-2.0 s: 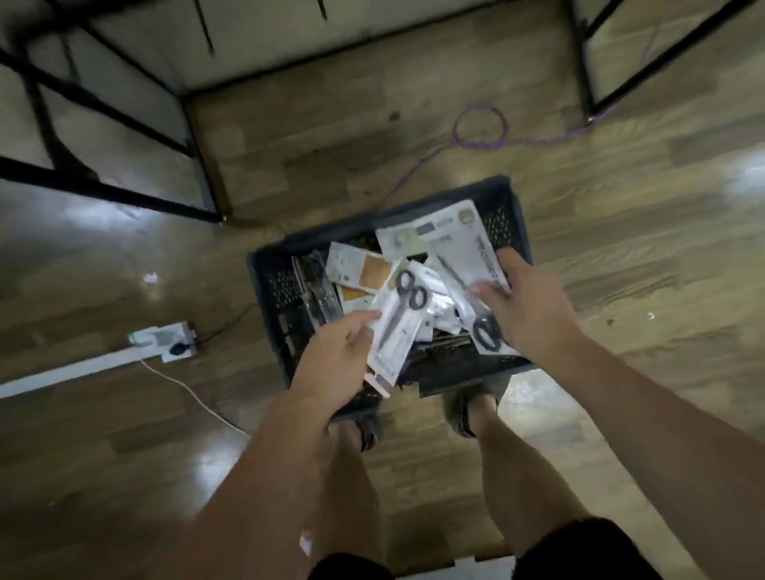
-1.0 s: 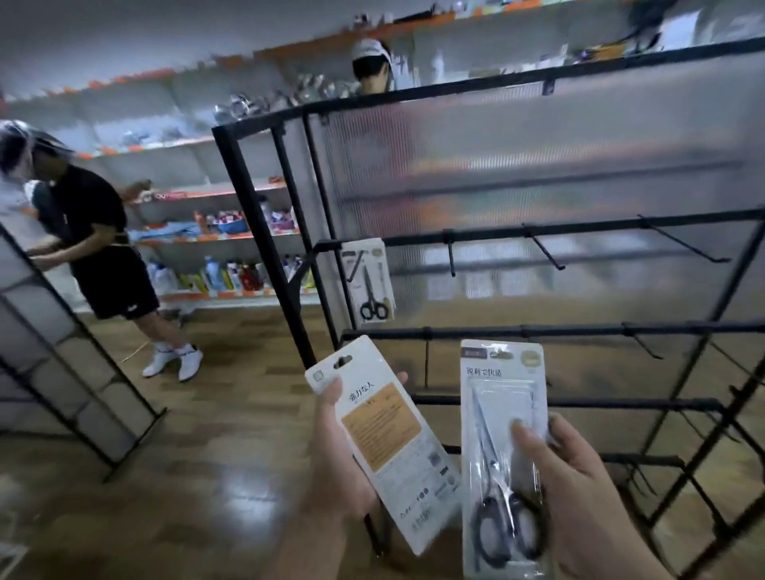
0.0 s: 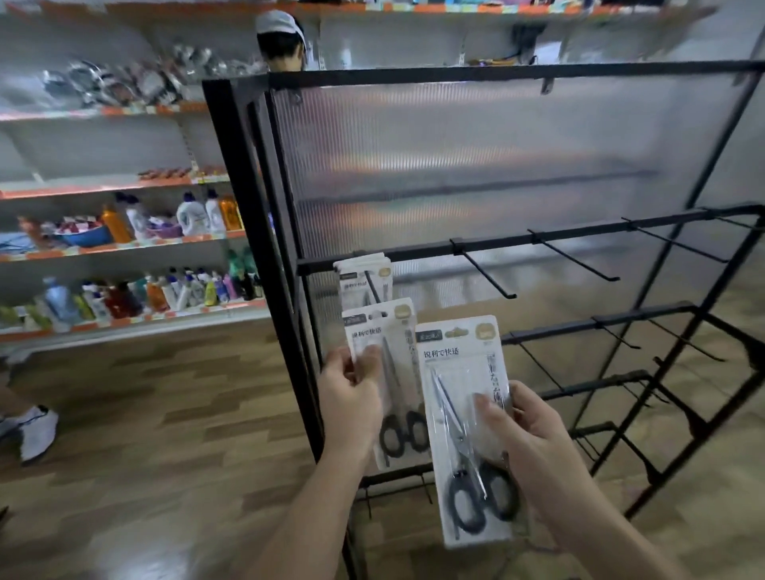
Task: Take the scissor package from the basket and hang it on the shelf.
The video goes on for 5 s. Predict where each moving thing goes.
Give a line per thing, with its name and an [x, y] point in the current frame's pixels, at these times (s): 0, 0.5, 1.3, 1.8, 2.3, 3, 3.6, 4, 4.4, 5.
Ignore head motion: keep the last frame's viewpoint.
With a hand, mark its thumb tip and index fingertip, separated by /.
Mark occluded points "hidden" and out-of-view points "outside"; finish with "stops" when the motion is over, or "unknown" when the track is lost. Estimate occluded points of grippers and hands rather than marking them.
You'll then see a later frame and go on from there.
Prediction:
white scissors package: [390, 383] [379, 356] [361, 290] hidden hidden hidden hidden hidden hidden hidden
white scissors package: [470, 428] [439, 424] [400, 384] [377, 315] [362, 311] stops
left hand: [373, 343]/[372, 359] [367, 319]/[365, 337] [343, 334]/[347, 319] [370, 361]/[354, 333] [481, 413]/[463, 375] [663, 569]/[619, 519] outside outside outside outside
right hand: [480, 397]/[471, 396] [443, 393]/[436, 392] [400, 356]/[404, 370] [378, 318]/[386, 332] [560, 418]/[555, 366] outside/[732, 541] outside outside outside outside

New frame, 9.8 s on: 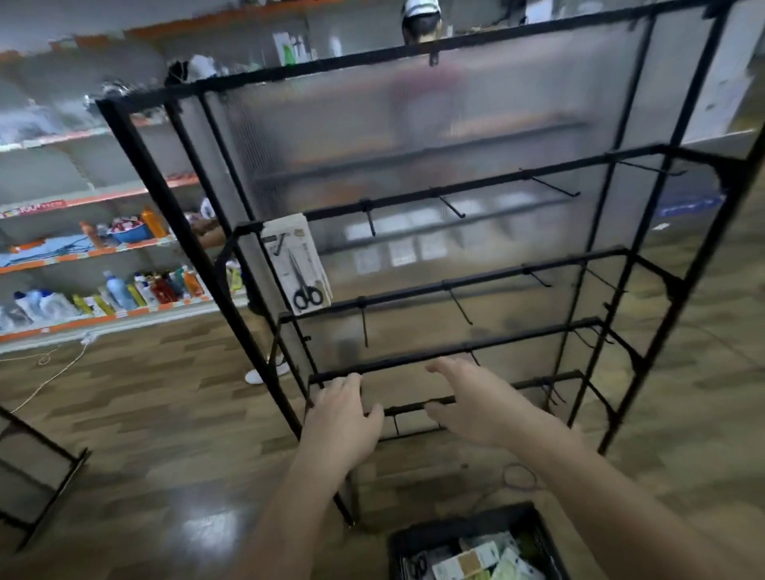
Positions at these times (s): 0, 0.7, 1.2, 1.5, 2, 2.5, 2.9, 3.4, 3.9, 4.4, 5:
white scissors package: [466, 562] [466, 562] [466, 562] [466, 562] [466, 562] [466, 562] [466, 562] [472, 561] [468, 562] [486, 574] [440, 560]
left hand: [379, 397]/[362, 372] [383, 507]/[380, 464] [437, 529]/[427, 485] [470, 522]/[454, 477] [485, 509]/[472, 475] [455, 572]/[449, 547] outside/[439, 572] outside outside outside/[454, 567] [441, 563]/[443, 556]
right hand: [423, 400]/[423, 356] [462, 551]/[486, 490] [519, 550]/[517, 488] [555, 537]/[543, 482] [554, 537]/[548, 493] [509, 570]/[508, 535] outside outside/[499, 573] [491, 578]/[487, 571] [481, 554]/[489, 555] outside

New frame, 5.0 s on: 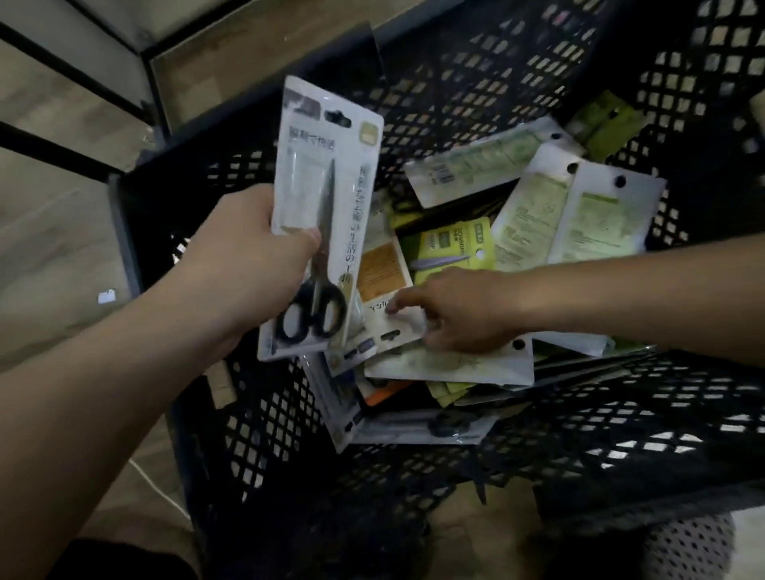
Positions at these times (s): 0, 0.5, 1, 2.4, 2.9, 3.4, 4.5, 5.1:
white scissors package: [320, 221] [328, 200] [361, 204] [376, 204] hidden hidden hidden hidden
white scissors package: [380, 275] [435, 250] [497, 219] [615, 227] hidden hidden hidden hidden
left hand: [317, 225]/[328, 206] [314, 210]/[332, 197] [348, 213]/[359, 207] [389, 250]/[407, 219] unknown
right hand: [420, 340]/[385, 308] [472, 273]/[469, 280] [539, 251]/[547, 182] [620, 140]/[618, 100] unknown

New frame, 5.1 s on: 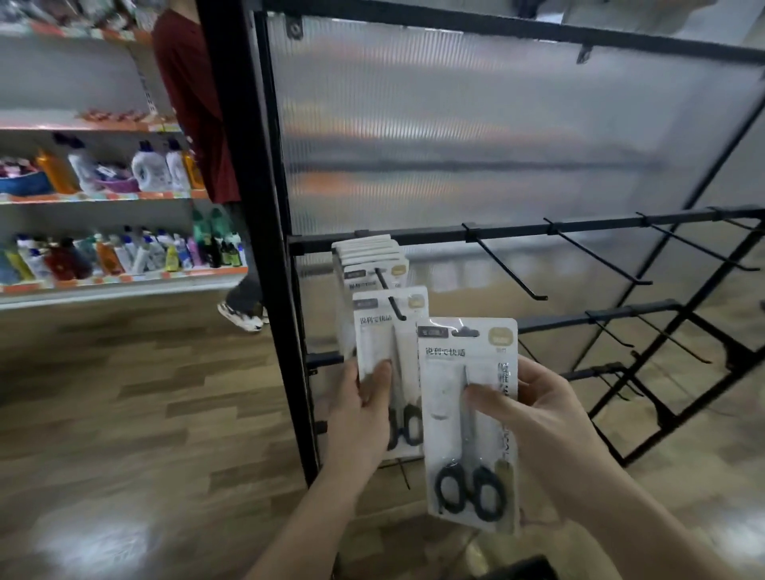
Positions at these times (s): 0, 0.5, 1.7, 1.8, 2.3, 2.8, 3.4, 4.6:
white scissors package: [392, 371] [374, 285] hidden hidden hidden hidden hidden hidden
white scissors package: [469, 422] [414, 398] [352, 312] [352, 312] [352, 312] [352, 312] hidden hidden
left hand: [384, 363]/[384, 356] [357, 318]/[352, 330] [623, 499]/[574, 450] [668, 535]/[610, 477] outside/[702, 544] outside outside outside
right hand: [471, 391]/[462, 368] [412, 351]/[407, 349] [732, 493]/[706, 439] outside/[759, 468] outside outside outside outside

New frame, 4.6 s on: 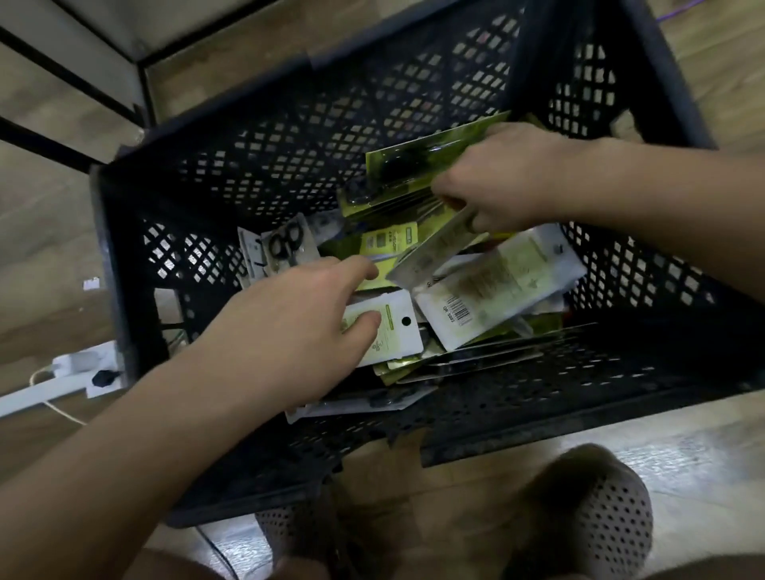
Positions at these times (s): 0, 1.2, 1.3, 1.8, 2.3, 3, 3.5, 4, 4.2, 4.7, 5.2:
green scissors package: [436, 245] [329, 186] [284, 160] [328, 247] [347, 205] [305, 191] [313, 199] [262, 167] [247, 201] hidden hidden
green scissors package: [502, 285] [450, 256] [397, 201] [431, 223] [436, 223] [427, 207] [415, 208] [441, 206] [456, 193] hidden hidden
left hand: [385, 300]/[385, 259] [334, 222]/[322, 210] [282, 183]/[270, 173] [312, 270]/[311, 245] [329, 246]/[340, 209] [288, 234]/[303, 197] [301, 245]/[313, 211] [272, 240]/[274, 194] [273, 281]/[276, 225] unknown
right hand: [474, 223]/[467, 207] [469, 243]/[450, 246] [421, 188]/[413, 192] [425, 267]/[456, 254] [444, 219]/[470, 241] [431, 192]/[441, 183] [418, 209]/[426, 183] [439, 208]/[449, 189] [465, 212]/[475, 182] unknown

